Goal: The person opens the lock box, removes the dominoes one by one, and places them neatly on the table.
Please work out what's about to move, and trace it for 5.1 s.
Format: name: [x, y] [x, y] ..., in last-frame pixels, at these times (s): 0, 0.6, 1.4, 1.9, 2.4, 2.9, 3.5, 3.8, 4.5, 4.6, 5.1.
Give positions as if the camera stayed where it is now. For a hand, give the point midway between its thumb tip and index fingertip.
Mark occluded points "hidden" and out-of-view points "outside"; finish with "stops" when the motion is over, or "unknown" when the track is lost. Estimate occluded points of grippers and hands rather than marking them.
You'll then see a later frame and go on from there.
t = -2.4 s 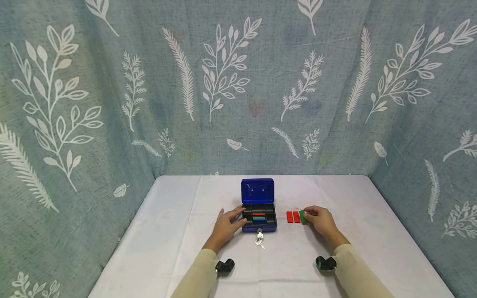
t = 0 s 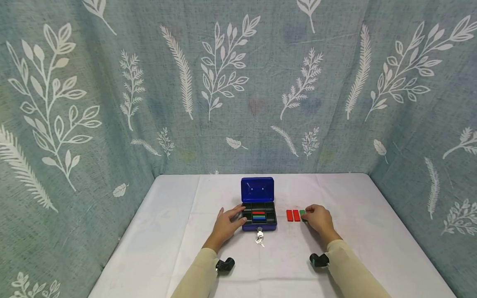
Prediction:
right hand: [295, 214] [296, 213] [289, 206] [277, 204] [270, 204] [262, 202] [253, 205] [251, 207] [246, 211] [246, 212] [246, 215]

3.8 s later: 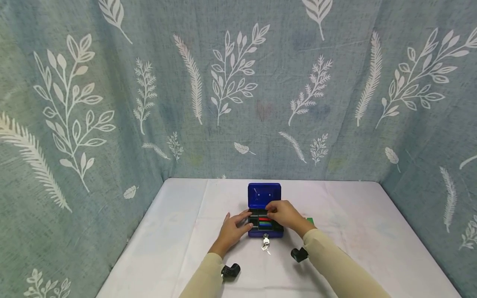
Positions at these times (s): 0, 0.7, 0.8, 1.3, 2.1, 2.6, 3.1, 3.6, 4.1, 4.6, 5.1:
red domino: [265, 219] [263, 219] [263, 220] [263, 220] [264, 218] [265, 214] [268, 214] [272, 214] [278, 214] [285, 214] [292, 215]
right hand: [257, 212] [253, 216] [253, 217] [252, 220] [253, 217] [255, 212] [258, 209] [262, 209] [269, 210] [276, 211] [283, 212]

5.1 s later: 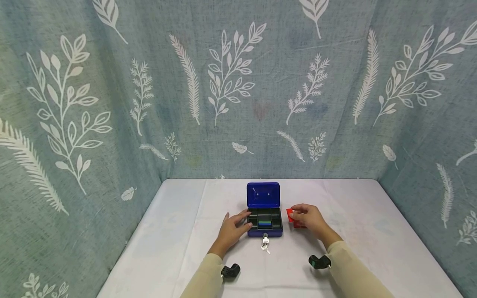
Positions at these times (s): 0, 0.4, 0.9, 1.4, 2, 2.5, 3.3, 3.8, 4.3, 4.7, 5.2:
red domino: [291, 214] [296, 214] [302, 214] [309, 216] [315, 219] [318, 221] stops
right hand: [282, 211] [288, 210] [293, 210] [299, 212] [305, 215] [308, 218] [310, 219] stops

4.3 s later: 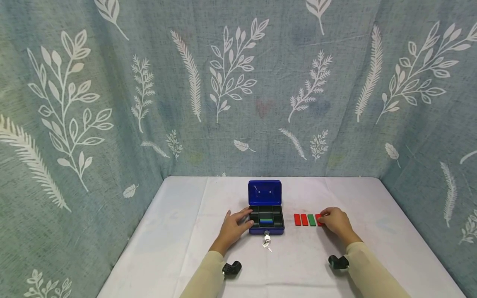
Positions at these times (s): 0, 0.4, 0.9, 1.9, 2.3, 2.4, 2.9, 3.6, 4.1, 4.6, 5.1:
right hand: [311, 218] [312, 218] [312, 220] [315, 216] [310, 214] [308, 213] [294, 213] [277, 212] [266, 213] [255, 219] [253, 220]

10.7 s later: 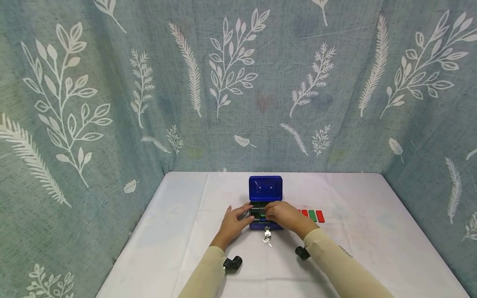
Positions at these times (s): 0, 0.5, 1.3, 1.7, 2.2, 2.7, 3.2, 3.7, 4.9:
blue domino: [264, 218] [264, 218] [264, 217] [264, 216] [264, 217] [264, 213] [268, 209] [276, 207] [292, 209]
right hand: [257, 218] [256, 216] [257, 217] [258, 216] [258, 217] [258, 212] [260, 203] [268, 202] [284, 206]

